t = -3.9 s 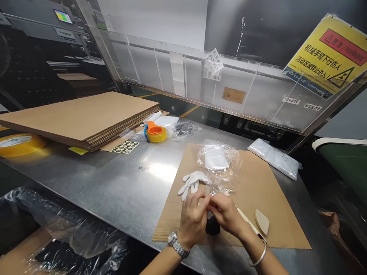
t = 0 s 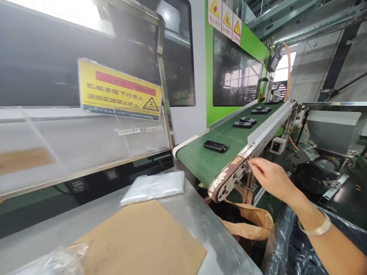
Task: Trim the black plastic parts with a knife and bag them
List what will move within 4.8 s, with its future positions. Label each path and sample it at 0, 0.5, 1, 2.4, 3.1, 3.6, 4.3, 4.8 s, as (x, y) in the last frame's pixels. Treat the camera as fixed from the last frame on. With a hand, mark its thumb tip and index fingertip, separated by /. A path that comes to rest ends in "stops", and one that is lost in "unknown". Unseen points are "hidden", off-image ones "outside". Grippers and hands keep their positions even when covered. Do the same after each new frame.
black plastic housing: (215, 146) (159, 186) hidden hidden hidden hidden hidden hidden
right hand: (252, 168)/(247, 165) (166, 193)/(168, 190) outside unknown

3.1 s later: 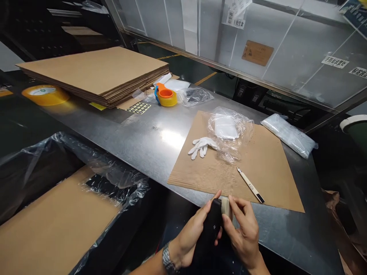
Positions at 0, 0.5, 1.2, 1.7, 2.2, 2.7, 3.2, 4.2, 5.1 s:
black plastic housing: (210, 227) (212, 213) (205, 208) (211, 207) (217, 215) (218, 223) (216, 223) stops
beige wedge-shaped block: (226, 208) (209, 232) (216, 237) (248, 177) (262, 179) stops
left hand: (211, 201)/(219, 194) (207, 193)/(217, 191) (202, 185)/(216, 194) (218, 214)/(208, 184) (222, 227)/(215, 191) (222, 235)/(216, 198) (219, 234)/(217, 197) (220, 232)/(228, 214) (218, 232)/(222, 228)
right hand: (229, 215)/(231, 197) (212, 240)/(206, 220) (221, 244)/(221, 225) (246, 178)/(249, 172) (235, 204)/(230, 196) (227, 216)/(228, 216) (227, 214)/(226, 213) (228, 219)/(233, 213) (226, 230)/(224, 215)

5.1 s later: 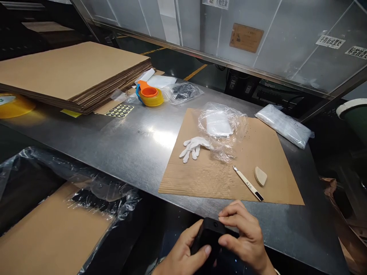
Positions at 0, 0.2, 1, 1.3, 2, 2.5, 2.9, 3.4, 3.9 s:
black plastic housing: (210, 238) (206, 237) (187, 209) (181, 210) (179, 212) (180, 213) (181, 214) (183, 213) (184, 213)
cream utility knife: (248, 183) (248, 183) (226, 220) (212, 239) (207, 240) (209, 241) (210, 241) (209, 239) (208, 238)
left hand: (214, 248)/(219, 240) (212, 241)/(217, 237) (178, 194)/(193, 193) (170, 196)/(188, 194) (165, 198)/(186, 195) (165, 199)/(187, 195) (166, 199)/(186, 195) (173, 195)/(189, 196) (177, 194)/(193, 197)
right hand: (222, 248)/(219, 228) (238, 200)/(236, 203) (229, 225)/(224, 215) (218, 249)/(216, 232) (215, 249)/(214, 233) (216, 251)/(214, 233) (217, 250)/(215, 233) (219, 247)/(215, 231) (218, 241)/(224, 258)

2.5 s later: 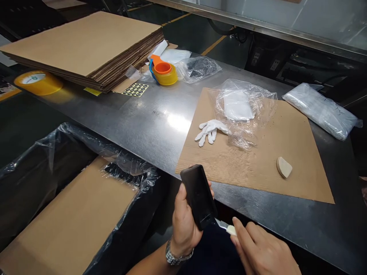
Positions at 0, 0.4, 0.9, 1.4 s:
left hand: (184, 181)/(206, 180) (185, 182)/(205, 180) (191, 178)/(207, 180) (196, 177)/(212, 182)
right hand: (236, 238)/(233, 220) (237, 238)/(234, 220) (242, 237)/(235, 219) (240, 230)/(244, 247)

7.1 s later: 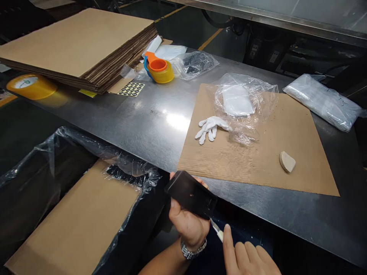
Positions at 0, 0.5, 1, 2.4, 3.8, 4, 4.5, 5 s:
black plastic housing: (192, 195) (202, 190) (207, 194) (200, 187) (227, 206) (228, 207) (231, 214) (232, 222)
cream utility knife: hidden (229, 230) (226, 242) (244, 234) (260, 172) stops
left hand: (173, 193)/(174, 174) (190, 177)/(206, 177) (194, 179)/(209, 167) (186, 176)/(202, 173) (221, 184)/(229, 197) (223, 185)/(233, 198) (228, 189)/(243, 201) (229, 193)/(247, 211)

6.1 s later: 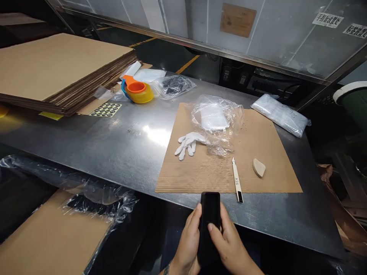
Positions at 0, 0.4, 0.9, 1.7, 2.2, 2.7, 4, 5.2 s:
black plastic housing: (210, 228) (210, 226) (212, 203) (216, 210) (216, 211) (215, 212) (210, 208) (213, 176)
left hand: (205, 206)/(212, 205) (205, 202)/(220, 213) (206, 200)/(210, 187) (208, 233)/(215, 198) (208, 234)/(216, 198) (211, 226)/(214, 198) (206, 231)/(206, 198) (190, 198)/(194, 187)
right hand: (211, 225)/(215, 194) (222, 227)/(217, 206) (212, 212)/(221, 183) (217, 198)/(216, 188) (217, 200)/(218, 189) (215, 203)/(217, 192) (218, 195)/(210, 191) (212, 152)/(216, 153)

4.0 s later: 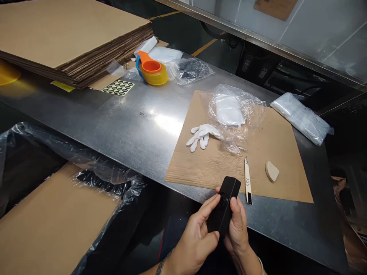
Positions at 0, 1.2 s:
black plastic housing: (223, 208) (226, 175)
left hand: (219, 232)/(219, 197) (202, 194)/(204, 182)
right hand: (232, 196)/(222, 189) (226, 148)/(230, 150)

